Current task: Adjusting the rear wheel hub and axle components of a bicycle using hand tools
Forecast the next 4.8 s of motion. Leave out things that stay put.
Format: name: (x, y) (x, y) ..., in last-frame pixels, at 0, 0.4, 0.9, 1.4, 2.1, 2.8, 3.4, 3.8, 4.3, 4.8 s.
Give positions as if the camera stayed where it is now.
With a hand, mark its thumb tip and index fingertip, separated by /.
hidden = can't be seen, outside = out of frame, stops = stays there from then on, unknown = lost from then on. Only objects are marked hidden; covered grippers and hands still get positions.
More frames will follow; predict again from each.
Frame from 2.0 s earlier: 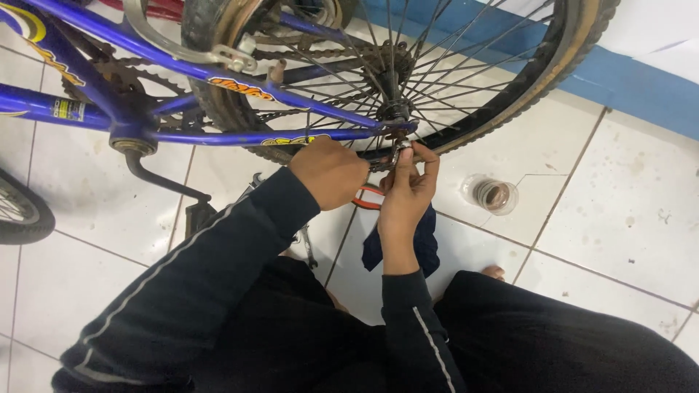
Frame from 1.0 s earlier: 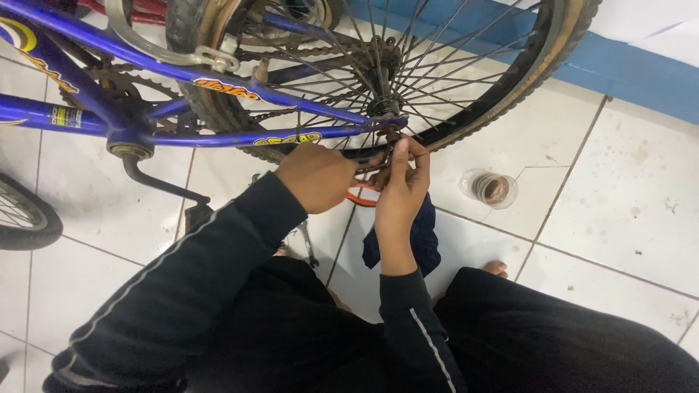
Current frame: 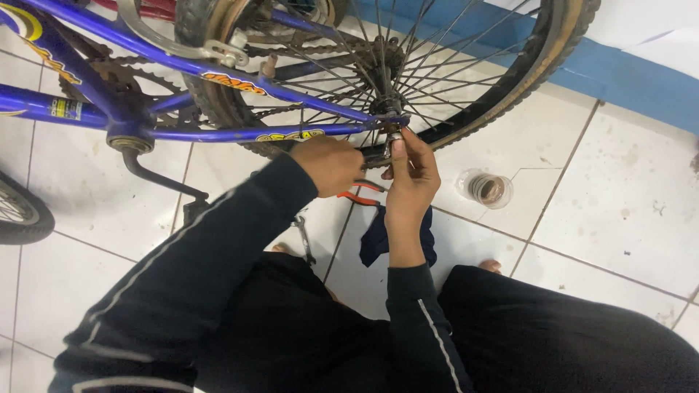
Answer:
offset ring wrench: (369, 165) (387, 154) (361, 182) (361, 187) (356, 169) (402, 178) (426, 177) (351, 178) (381, 178) (337, 182)
left hand: (359, 174)/(339, 179) (392, 186)/(380, 191) (350, 179)/(337, 192) (347, 183)/(335, 196) (352, 180)/(333, 188) (338, 125)/(336, 104) (338, 107)/(374, 72) (343, 114)/(372, 66) (339, 113)/(372, 88) (343, 114)/(368, 94)
right hand: (401, 142)/(403, 132) (402, 145)/(402, 132) (412, 141)/(374, 144) (395, 129)/(376, 149) (416, 149)/(366, 157) (409, 167)/(390, 183) (406, 156)/(399, 168) (393, 159)/(370, 175) (395, 158)/(372, 166) (391, 157)/(369, 172)

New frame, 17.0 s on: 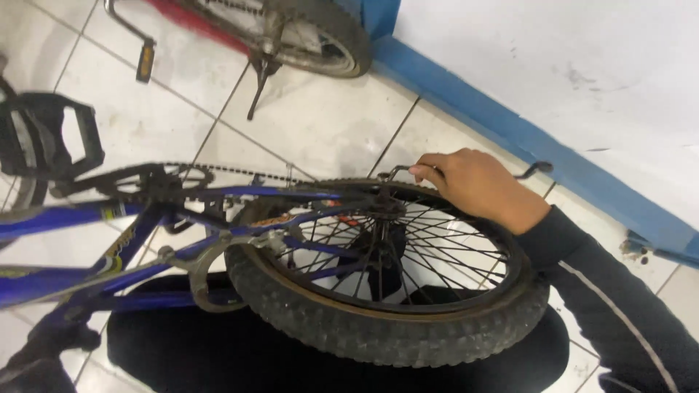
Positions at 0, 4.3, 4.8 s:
offset ring wrench: (464, 175) (413, 188) (416, 184)
right hand: (414, 168)/(420, 182) (388, 198)/(393, 195) (395, 187)/(400, 184)

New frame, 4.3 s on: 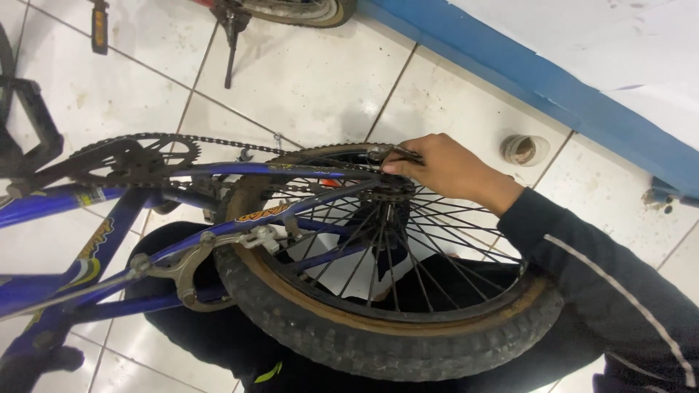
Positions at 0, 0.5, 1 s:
offset ring wrench: (413, 156) (416, 151) (444, 129)
right hand: (384, 169)/(390, 165) (392, 157)/(398, 152) (405, 141)/(399, 153)

